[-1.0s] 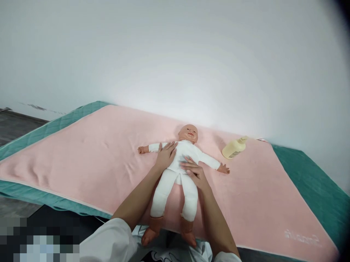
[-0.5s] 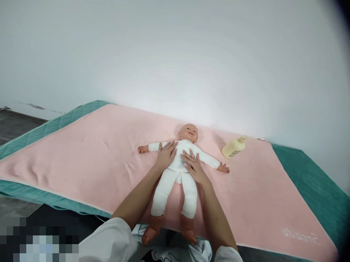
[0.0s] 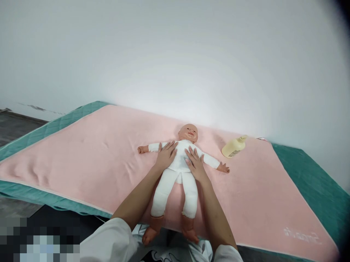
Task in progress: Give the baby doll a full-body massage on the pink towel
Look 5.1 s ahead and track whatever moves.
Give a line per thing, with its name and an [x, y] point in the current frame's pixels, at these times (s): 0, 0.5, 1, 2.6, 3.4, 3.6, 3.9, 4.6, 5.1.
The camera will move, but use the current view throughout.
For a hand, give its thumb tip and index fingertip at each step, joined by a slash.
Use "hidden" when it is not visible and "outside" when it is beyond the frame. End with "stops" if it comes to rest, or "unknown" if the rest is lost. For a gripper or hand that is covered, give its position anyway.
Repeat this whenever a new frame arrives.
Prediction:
right hand: [186, 159]/[185, 150] [190, 157]/[193, 148] [192, 157]/[196, 151] [229, 171]/[228, 166] [227, 161]/[230, 159] [226, 160]/[230, 160] [227, 160]/[229, 161] [224, 160]/[226, 158] [227, 161]/[226, 159]

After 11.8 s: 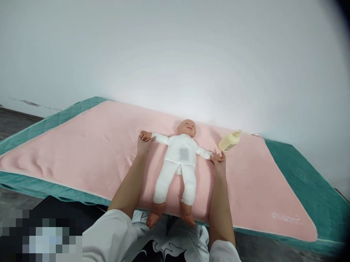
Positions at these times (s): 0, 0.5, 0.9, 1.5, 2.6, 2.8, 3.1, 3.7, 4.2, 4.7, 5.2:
left hand: [154, 137]/[147, 133] [149, 133]/[147, 135] [149, 133]/[147, 134] [178, 152]/[181, 149] [172, 151]/[173, 144] [152, 136]/[150, 134] [144, 138]/[145, 138] [150, 135]/[148, 134] [177, 147]/[179, 142] [179, 153]/[185, 150] [179, 152]/[185, 151]
right hand: [212, 155]/[222, 151] [223, 154]/[220, 154] [224, 152]/[221, 150] [191, 160]/[190, 148] [196, 160]/[200, 147] [222, 152]/[222, 146] [219, 152]/[219, 152] [216, 151]/[220, 146] [198, 156]/[196, 145] [196, 163]/[186, 150] [194, 163]/[186, 150]

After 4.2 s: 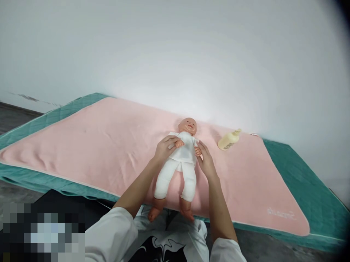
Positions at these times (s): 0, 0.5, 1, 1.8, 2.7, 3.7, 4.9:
left hand: [177, 144]/[179, 140] [180, 150]/[185, 148] [179, 149]/[185, 149] [148, 132]/[149, 134] [158, 135]/[153, 130] [177, 149]/[181, 146] [150, 132]/[151, 135]
right hand: [198, 153]/[196, 142] [196, 160]/[186, 148] [194, 160]/[186, 147] [218, 151]/[215, 151] [209, 151]/[216, 144] [191, 159]/[188, 154] [218, 152]/[215, 150]

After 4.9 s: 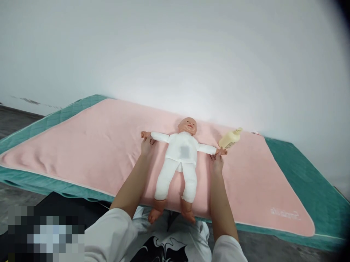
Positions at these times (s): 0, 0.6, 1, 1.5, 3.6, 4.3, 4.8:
left hand: [150, 133]/[151, 136] [150, 133]/[150, 136] [163, 138]/[158, 132] [177, 148]/[182, 146] unknown
right hand: [219, 151]/[216, 150] [216, 151]/[215, 149] [206, 152]/[214, 144] [193, 159]/[188, 153] [216, 153]/[220, 149] [199, 157]/[199, 151] [193, 159]/[187, 156]

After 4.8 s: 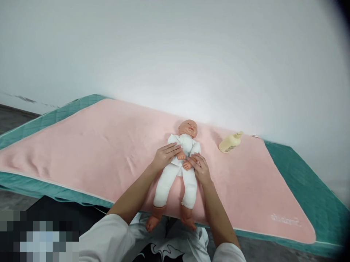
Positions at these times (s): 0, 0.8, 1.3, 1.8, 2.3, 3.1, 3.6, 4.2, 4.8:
left hand: [175, 153]/[183, 150] [167, 144]/[163, 136] unknown
right hand: [193, 163]/[187, 160] [206, 157]/[213, 151] [215, 157]/[220, 154] [214, 156]/[220, 153] [199, 161]/[199, 153] [194, 163]/[188, 157] [195, 162]/[189, 157] [212, 156]/[222, 150] [215, 156]/[225, 151]

